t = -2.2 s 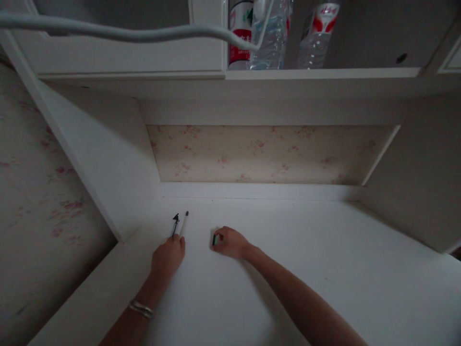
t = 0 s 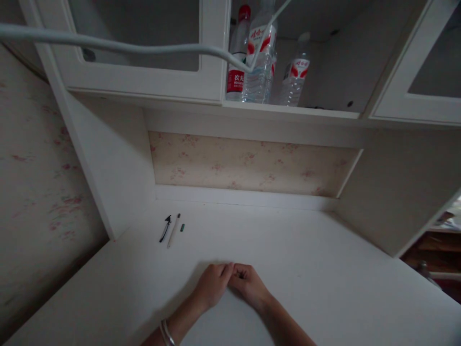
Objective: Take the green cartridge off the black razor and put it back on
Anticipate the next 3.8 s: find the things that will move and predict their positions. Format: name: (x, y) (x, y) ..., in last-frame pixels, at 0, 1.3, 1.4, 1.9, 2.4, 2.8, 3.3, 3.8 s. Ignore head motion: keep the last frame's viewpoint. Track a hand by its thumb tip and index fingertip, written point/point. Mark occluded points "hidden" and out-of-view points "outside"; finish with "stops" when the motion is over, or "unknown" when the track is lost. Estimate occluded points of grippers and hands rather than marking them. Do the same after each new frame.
right hand: (226, 275)/(235, 282) (227, 277)/(231, 288) (227, 278)/(232, 288) (226, 279)/(228, 289) (226, 279)/(223, 287) stops

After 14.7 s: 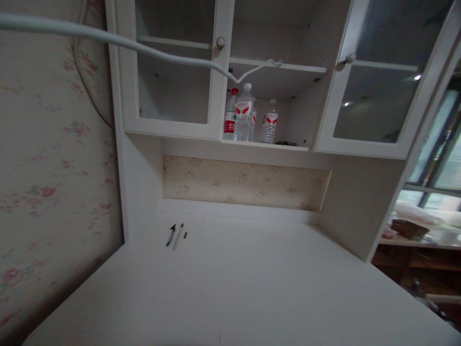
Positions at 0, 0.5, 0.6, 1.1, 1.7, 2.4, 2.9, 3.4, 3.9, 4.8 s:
black razor handle: (171, 237) (171, 237) (171, 237) (171, 237) (173, 233) (218, 241) (230, 258) (226, 268) (225, 268) (231, 270)
green razor cartridge with black back: (173, 227) (173, 227) (173, 227) (173, 227) (174, 225) (221, 225) (231, 242) (224, 247) (223, 248) (226, 250)

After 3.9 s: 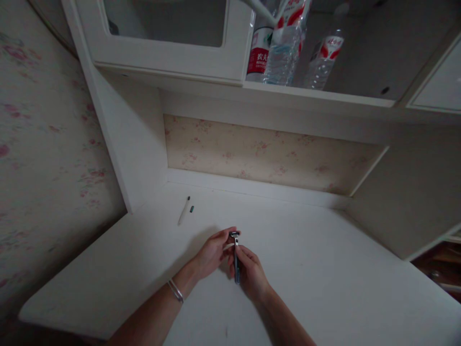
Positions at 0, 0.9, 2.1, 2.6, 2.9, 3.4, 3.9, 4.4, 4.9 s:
black razor handle: (236, 259) (244, 262) (244, 259) (248, 258) (246, 252) (243, 237) (237, 232) (237, 237) (237, 237)
green razor cartridge with black back: (235, 234) (238, 237) (238, 238) (232, 232) (230, 231) (228, 230) (225, 229) (226, 230) (233, 233)
left hand: (229, 232)/(236, 230) (233, 238)/(238, 231) (234, 241)/(237, 231) (228, 235)/(230, 226) (225, 231)/(228, 224) (222, 230)/(227, 223) (217, 228)/(223, 221) (220, 229)/(225, 223) (234, 240)/(231, 227)
right hand: (237, 246)/(229, 253) (242, 243)/(236, 257) (243, 244)/(241, 262) (249, 239)/(240, 248) (246, 242)/(239, 237) (241, 237)/(238, 234) (236, 230)/(236, 230) (242, 235)/(240, 235) (233, 245)/(235, 233)

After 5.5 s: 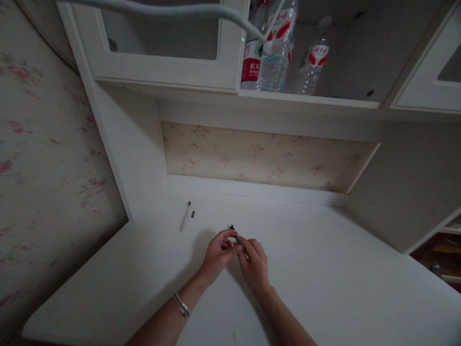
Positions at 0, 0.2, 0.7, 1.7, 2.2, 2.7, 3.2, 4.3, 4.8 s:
green razor cartridge with black back: (238, 239) (239, 236) (237, 239) (227, 230) (223, 226) (226, 229) (230, 231) stops
white toothbrush with dark bristles: (185, 216) (185, 216) (185, 216) (185, 216) (186, 214) (200, 222) (261, 237) (242, 248) (240, 250)
left hand: (240, 245)/(236, 232) (236, 241)/(236, 232) (236, 242)/(239, 237) (221, 232)/(225, 227) (217, 229)/(220, 225) (220, 232)/(224, 228) (226, 235)/(228, 233) stops

